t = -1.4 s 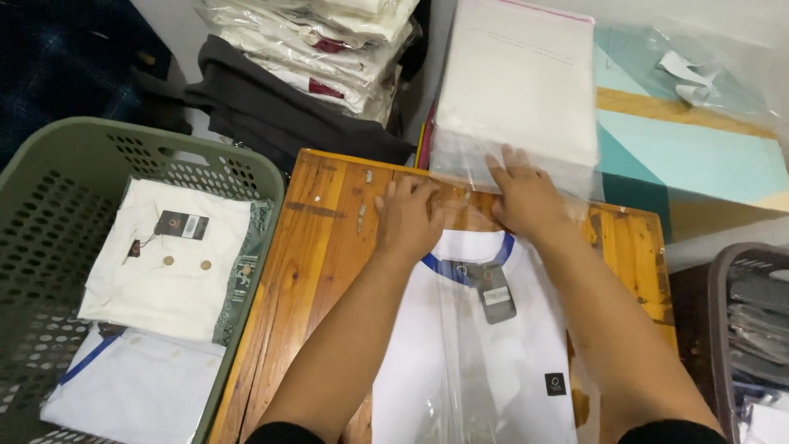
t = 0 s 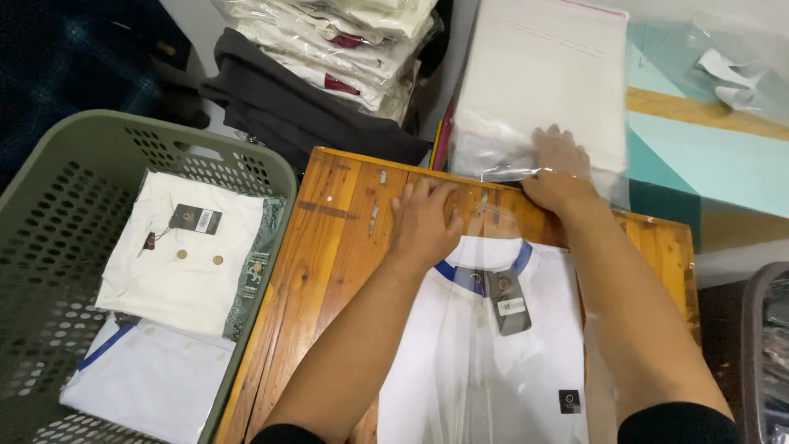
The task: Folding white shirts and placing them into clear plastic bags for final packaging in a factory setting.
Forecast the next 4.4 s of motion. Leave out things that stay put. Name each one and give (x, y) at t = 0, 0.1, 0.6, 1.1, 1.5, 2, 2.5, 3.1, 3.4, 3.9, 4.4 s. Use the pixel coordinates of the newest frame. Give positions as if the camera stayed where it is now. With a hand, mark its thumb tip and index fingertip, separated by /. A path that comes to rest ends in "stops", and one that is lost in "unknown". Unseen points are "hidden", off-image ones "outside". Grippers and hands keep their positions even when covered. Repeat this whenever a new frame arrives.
clear plastic bag: (524, 308) (524, 307) (523, 305) (523, 308) (523, 307) (520, 329) (516, 345) (508, 326) (513, 307) (519, 273) (583, 223)
left hand: (453, 211)/(455, 188) (453, 211)/(455, 188) (453, 213)/(456, 187) (454, 214)/(457, 189) (455, 215)/(457, 189) (453, 208)/(459, 195) (495, 266)/(485, 263) (485, 246)/(496, 218) (472, 217)/(473, 212) (458, 210)/(458, 197) (444, 250)/(441, 244)
right hand: (527, 168)/(537, 129) (528, 157)/(535, 126) (524, 146)/(535, 116) (532, 158)/(515, 132) (525, 152)/(520, 121) (554, 236)/(567, 202) (611, 324)/(656, 303) (646, 278)/(648, 266) (646, 259)/(653, 238) (635, 246)/(637, 233) (753, 295)/(769, 285)

